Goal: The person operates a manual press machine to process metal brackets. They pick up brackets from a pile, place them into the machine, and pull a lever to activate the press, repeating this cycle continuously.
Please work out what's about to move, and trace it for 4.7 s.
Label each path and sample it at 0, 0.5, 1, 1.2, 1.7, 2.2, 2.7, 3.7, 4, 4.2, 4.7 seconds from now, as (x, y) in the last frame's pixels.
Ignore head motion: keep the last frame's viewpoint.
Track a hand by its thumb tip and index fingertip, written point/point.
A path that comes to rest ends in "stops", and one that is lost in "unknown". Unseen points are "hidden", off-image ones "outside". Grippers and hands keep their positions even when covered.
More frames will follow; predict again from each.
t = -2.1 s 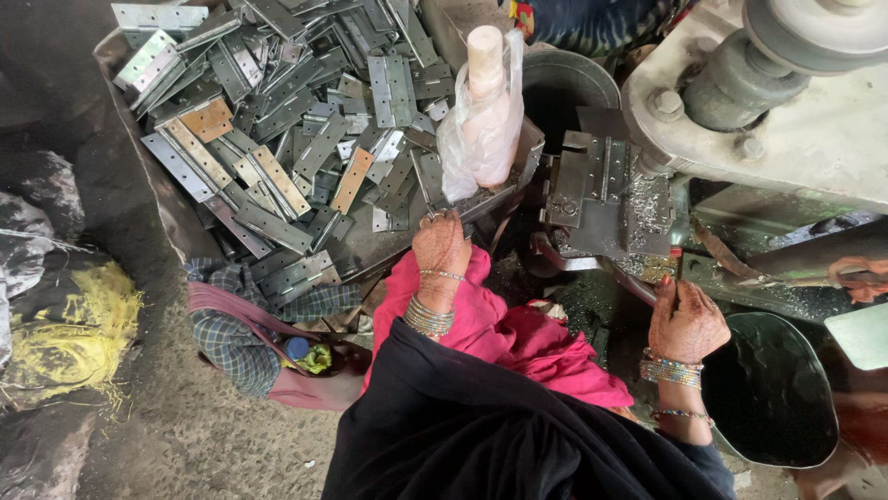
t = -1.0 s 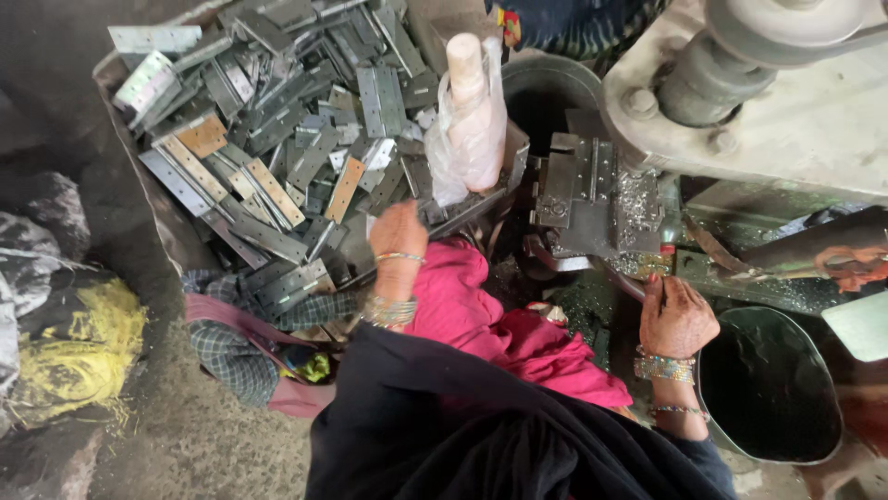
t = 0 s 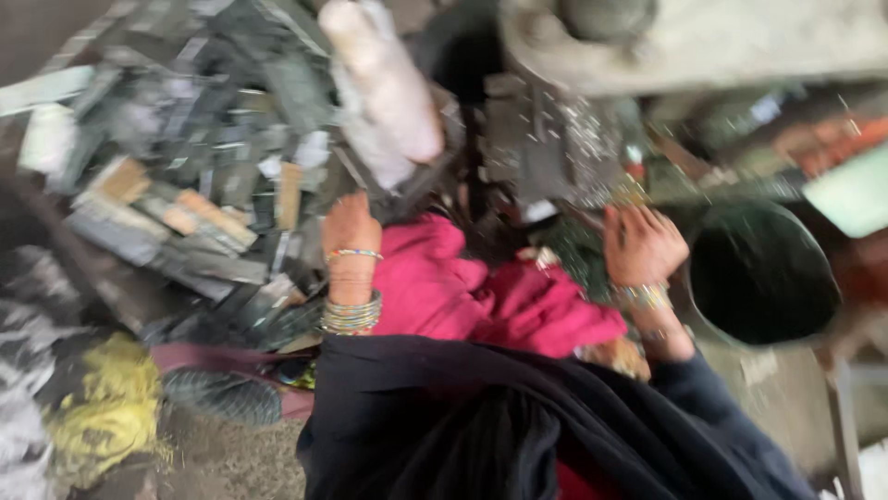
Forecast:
bent metal press lever: (583, 219) (576, 221) (566, 231) (564, 242) (558, 242) (564, 237) (565, 237) (577, 231) (569, 213) (564, 219) (557, 223)
dark steel hinge bracket: hidden (541, 175) (524, 151) (527, 150) (517, 143) (527, 125) (522, 104) (523, 162) (528, 153) (526, 147) (519, 144)
left hand: (362, 208)/(364, 201) (554, 226)/(550, 204) (536, 184)/(531, 165) (533, 190)/(528, 168) (536, 175)/(526, 159) (534, 155)/(535, 134) (530, 136)/(526, 127) (537, 202)/(532, 180) (541, 199)/(536, 185) (541, 186)/(533, 165) (534, 180)/(525, 165)
right hand: (610, 205)/(617, 207) (592, 222)/(607, 224) (587, 257)/(605, 249) (573, 274)/(590, 275) (570, 275)/(583, 273) (572, 271)/(588, 278) (572, 283)/(580, 275) (608, 211)/(622, 223) (594, 207)/(613, 216) (593, 235)/(614, 237) (592, 248)/(605, 260)

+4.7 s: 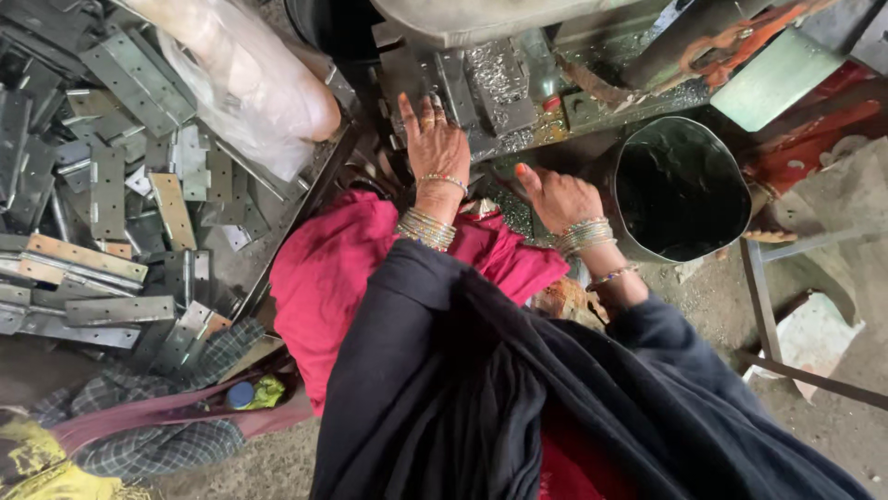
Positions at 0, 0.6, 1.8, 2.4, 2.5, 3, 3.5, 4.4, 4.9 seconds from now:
bent metal press lever: (493, 176) (498, 189) (492, 167) (492, 162) (493, 162) (501, 164) (510, 166) (514, 158) (514, 158)
dark steel hinge bracket: (430, 100) (426, 77) (436, 56) stops
shiny steel hinge bracket: hidden hidden (259, 161) (259, 161) (259, 161) (252, 167) (270, 175) (461, 192) (473, 216)
left hand: (455, 137)/(442, 122) (453, 111)/(439, 91) (286, 187)/(253, 184) (276, 192)/(265, 188) (285, 192)/(271, 187) (286, 186)/(272, 179) (290, 186)/(265, 183) (464, 215)/(465, 197) (464, 226)/(459, 208)
right hand: (532, 195)/(549, 202) (522, 206)/(551, 221) (520, 148)/(534, 153) (521, 137)/(541, 148) (524, 138)/(543, 149) (535, 139)/(556, 151) (544, 140)/(564, 145) (456, 244)/(455, 199) (493, 219)/(489, 210)

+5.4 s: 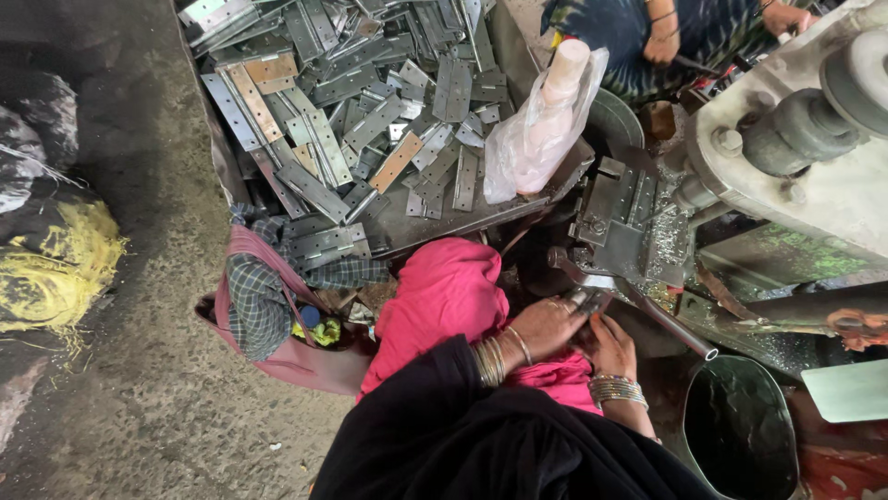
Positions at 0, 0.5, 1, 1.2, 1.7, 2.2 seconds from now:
shiny steel hinge bracket: (588, 303) (551, 298) stops
left hand: (573, 334)/(583, 307) (543, 297)/(540, 289) (543, 303)/(545, 294) stops
right hand: (598, 316)/(589, 311) (708, 315)/(717, 328) (699, 324)/(697, 324) (699, 320)/(699, 325) (698, 321)/(699, 324) (701, 327)/(701, 323)

